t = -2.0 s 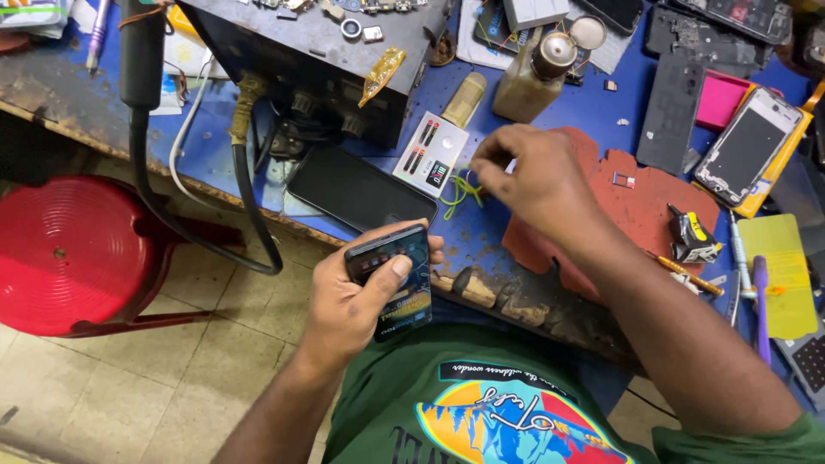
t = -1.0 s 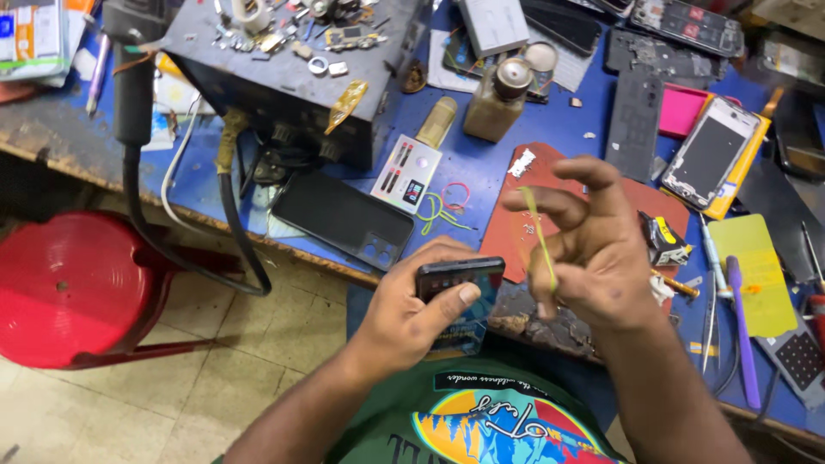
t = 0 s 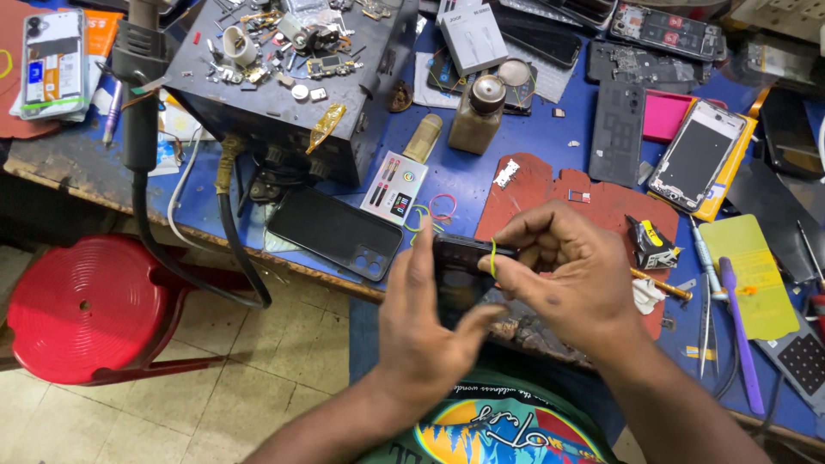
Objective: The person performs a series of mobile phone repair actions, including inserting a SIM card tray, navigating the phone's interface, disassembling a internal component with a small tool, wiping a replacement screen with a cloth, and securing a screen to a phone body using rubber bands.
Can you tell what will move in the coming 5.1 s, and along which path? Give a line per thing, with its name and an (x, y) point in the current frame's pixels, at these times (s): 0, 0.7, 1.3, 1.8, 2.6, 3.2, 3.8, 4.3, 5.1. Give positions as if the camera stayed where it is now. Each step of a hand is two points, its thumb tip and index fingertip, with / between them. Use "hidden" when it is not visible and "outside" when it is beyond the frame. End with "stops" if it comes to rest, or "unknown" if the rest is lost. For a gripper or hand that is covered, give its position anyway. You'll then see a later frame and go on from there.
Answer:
black smartphone with printed screen film: (467, 273) (422, 310) (418, 282) (404, 286) (397, 278) (403, 241) (414, 257) (402, 256) (457, 250)
yellow-green rubber band: (494, 258) (427, 277) (425, 270) (416, 257) (408, 267) (414, 240) (423, 272) (405, 262) (468, 263)
left hand: (501, 306)/(421, 229) (400, 326)/(453, 226) (394, 231)/(419, 193) (352, 238)/(421, 192) (366, 248)/(404, 188) (420, 229)/(415, 214) (407, 238)/(434, 211) (373, 228)/(424, 195) (453, 229)/(460, 214)
right hand: (493, 264)/(505, 241) (494, 312)/(489, 287) (475, 321)/(477, 271) (488, 312)/(480, 254) (501, 296)/(503, 245) (447, 319)/(445, 270) (498, 306)/(491, 280) (490, 314)/(490, 261) (468, 325)/(497, 227)

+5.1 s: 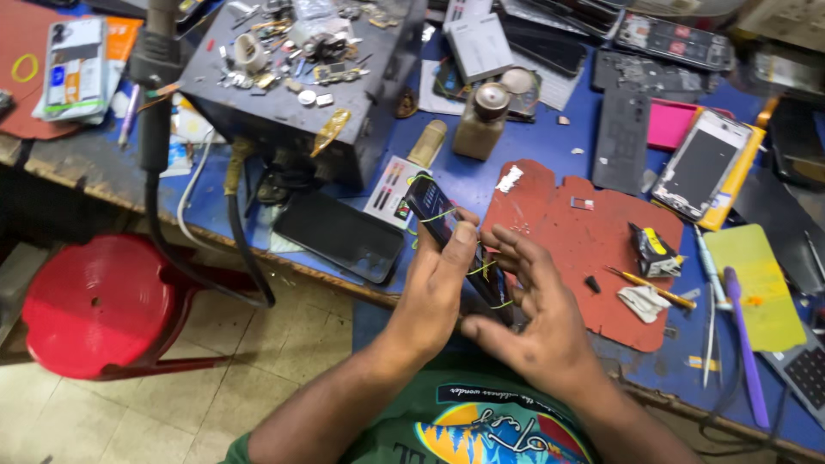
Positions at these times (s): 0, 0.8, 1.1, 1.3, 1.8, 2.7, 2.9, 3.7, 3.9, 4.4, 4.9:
black smartphone with printed screen film: (464, 251) (505, 256) (515, 283) (528, 280) (559, 284) (490, 287) (473, 296) (470, 286) (473, 291) (447, 395) (383, 308)
yellow-green rubber band: (474, 264) (505, 255) (510, 277) (519, 284) (561, 274) (490, 287) (473, 291) (470, 283) (473, 289) (428, 296) (383, 303)
left hand: (461, 230)/(469, 215) (480, 256)/(448, 201) (474, 276)/(471, 238) (477, 275)/(473, 242) (492, 298)/(505, 272) (468, 265)/(468, 246) (459, 273)/(458, 257) (453, 264)/(454, 250) (454, 269)/(455, 256) (425, 403)/(464, 370) (393, 313)/(415, 289)
right hand: (472, 326)/(505, 230) (524, 297)/(514, 266) (560, 298)/(547, 288) (654, 273)/(567, 248) (553, 311)/(555, 283) (519, 322)/(529, 278) (501, 325)/(514, 280) (499, 316)/(513, 271) (502, 322)/(515, 275) (479, 380)/(460, 364) (463, 233)/(456, 224)

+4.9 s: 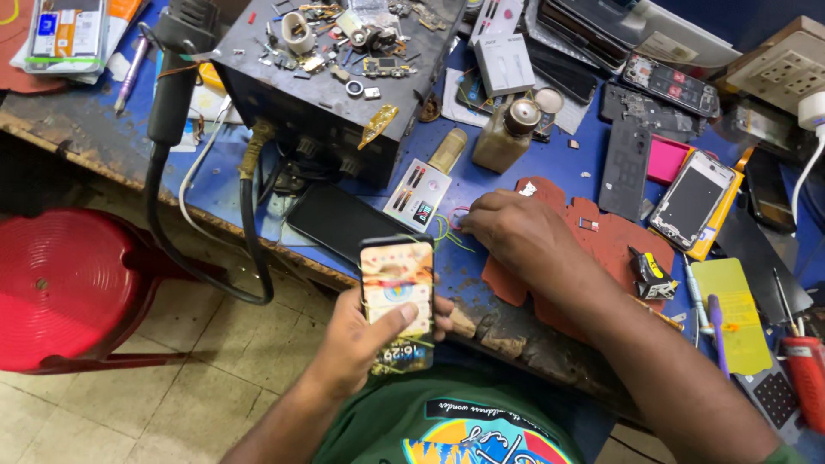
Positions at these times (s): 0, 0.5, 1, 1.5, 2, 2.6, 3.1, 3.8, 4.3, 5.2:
black smartphone with printed screen film: (398, 304) (417, 306) (487, 339) (538, 331) (548, 374) (494, 292) (508, 343) (502, 268) (495, 288) (490, 285)
yellow-green rubber band: (398, 299) (416, 301) (485, 320) (572, 344) (550, 362) (499, 274) (510, 341) (508, 265) (495, 288) (487, 274)
pink rubber band: (462, 218) (483, 238) (585, 315) (611, 368) (597, 362) (528, 314) (481, 282) (506, 299) (546, 258) (496, 268)
left hand: (411, 309)/(429, 287) (430, 308)/(445, 271) (495, 353)/(515, 318) (512, 343)/(538, 269) (565, 398)/(568, 333) (519, 302)/(490, 219) (539, 307)/(549, 247) (514, 235)/(496, 187) (512, 260)/(522, 218) (508, 266)/(531, 235)
right hand: (473, 236)/(466, 227) (490, 246)/(493, 244) (592, 322)/(586, 302) (578, 420)/(615, 315) (595, 417)/(589, 323) (488, 379)/(508, 342) (534, 340)/(555, 327) (498, 358)/(524, 340) (572, 274)/(581, 264) (537, 285)/(545, 277)

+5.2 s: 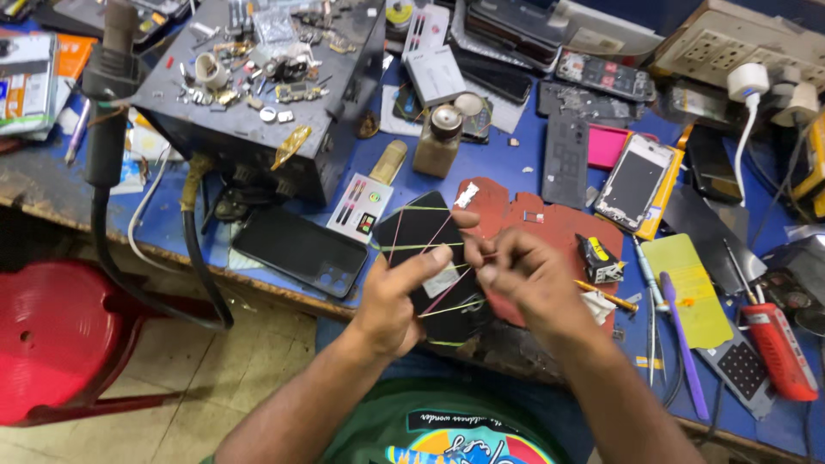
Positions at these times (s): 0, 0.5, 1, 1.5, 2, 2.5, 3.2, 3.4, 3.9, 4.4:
black smartphone with printed screen film: (432, 273) (399, 251) (404, 246) (549, 280) (505, 266) (492, 269) (499, 280) stops
yellow-green rubber band: (428, 263) (399, 245) (397, 229) (456, 250) (505, 266) (491, 262) (497, 275) stops
pink rubber band: (445, 258) (430, 273) (427, 263) (474, 258) (513, 254) (493, 263) (502, 284) stops
left hand: (443, 252)/(469, 221) (401, 208)/(412, 190) (381, 205)/(407, 194) (493, 286)/(498, 246) (497, 287)/(501, 268) (481, 261)/(456, 202) (469, 264)/(471, 200) (473, 263)/(470, 200) (464, 259)/(466, 209) (460, 272)/(456, 212)
right hand: (491, 271)/(499, 262) (460, 364)/(465, 341) (460, 352)/(459, 334) (569, 266)/(583, 235) (535, 300)/(532, 260) (516, 316)/(525, 282) (532, 297)/(503, 270) (527, 301)/(494, 269) (507, 353)/(495, 268) (491, 356)/(505, 266)

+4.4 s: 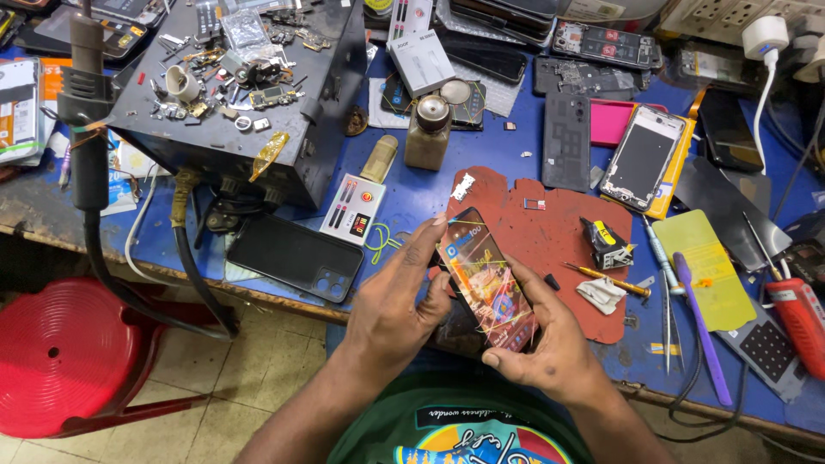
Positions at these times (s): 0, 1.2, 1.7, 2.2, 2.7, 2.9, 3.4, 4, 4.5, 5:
black smartphone with printed screen film: (487, 281) (490, 270) (496, 271) (470, 280) (451, 288) (451, 288) (457, 292) (454, 289) stops
yellow-green rubber band: (485, 275) (489, 261) (495, 262) (467, 271) (455, 283) (455, 285) (464, 289) stops
pink rubber band: (491, 286) hidden hidden hidden (455, 302) stops
left hand: (447, 275)/(435, 214) (476, 300)/(462, 282) (487, 303)/(477, 293) (440, 274)/(440, 240) (448, 269)/(448, 243) (452, 270)/(450, 245) (462, 270)/(460, 246) (462, 270)/(460, 246) (461, 267)/(457, 246) (459, 264)/(452, 243)
right hand: (487, 358)/(501, 261) (500, 353)/(489, 256) (502, 351)/(497, 256) (464, 343)/(513, 252) (481, 337)/(493, 275) (486, 339)/(493, 278) (493, 336)/(500, 277) (493, 338)/(499, 277) (484, 339)/(495, 270) (476, 346)/(475, 272)

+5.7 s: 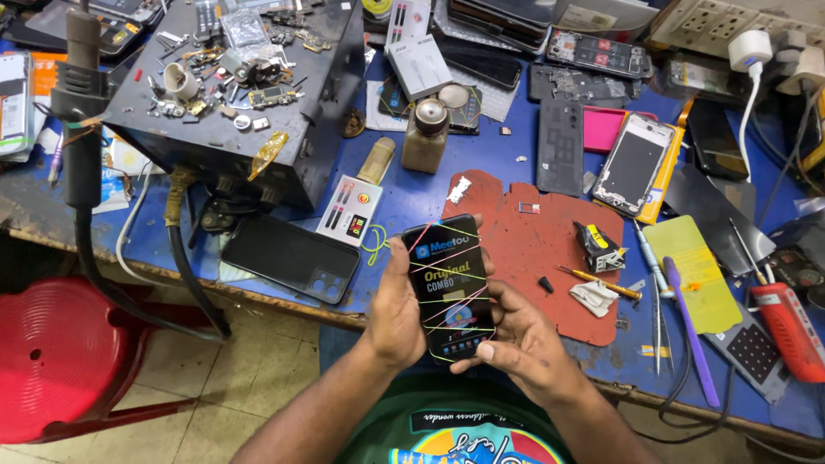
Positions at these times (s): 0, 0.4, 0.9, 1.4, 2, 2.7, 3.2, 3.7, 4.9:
black smartphone with printed screen film: (451, 286) (455, 284) (452, 273) (451, 268) (470, 285) (512, 306) (478, 355) (467, 376) (462, 386)
yellow-green rubber band: (454, 278) (455, 279) (452, 270) (451, 268) (470, 285) hidden hidden hidden hidden
pink rubber band: (454, 300) (459, 299) (455, 289) (452, 284) hidden hidden hidden hidden hidden
crumpled black and yellow glue tube: (599, 247) (599, 247) (599, 247) (599, 247) (615, 239) (578, 300) (471, 331) (477, 350) (478, 362)
left hand: (388, 238)/(470, 224) (397, 232)/(475, 222) (397, 220)/(469, 213) (396, 218)/(467, 214) (428, 237)/(478, 240) (525, 280)/(534, 269) (484, 327)/(492, 319) (496, 353)/(498, 342) (503, 375)/(491, 352)
right hand: (487, 347)/(469, 285) (493, 345)/(478, 285) (527, 334)/(537, 290) (497, 348)/(503, 315) (601, 251)/(623, 215) (607, 318)/(597, 267) (543, 321)/(540, 309) (544, 303)/(547, 288) (514, 325)/(518, 321)

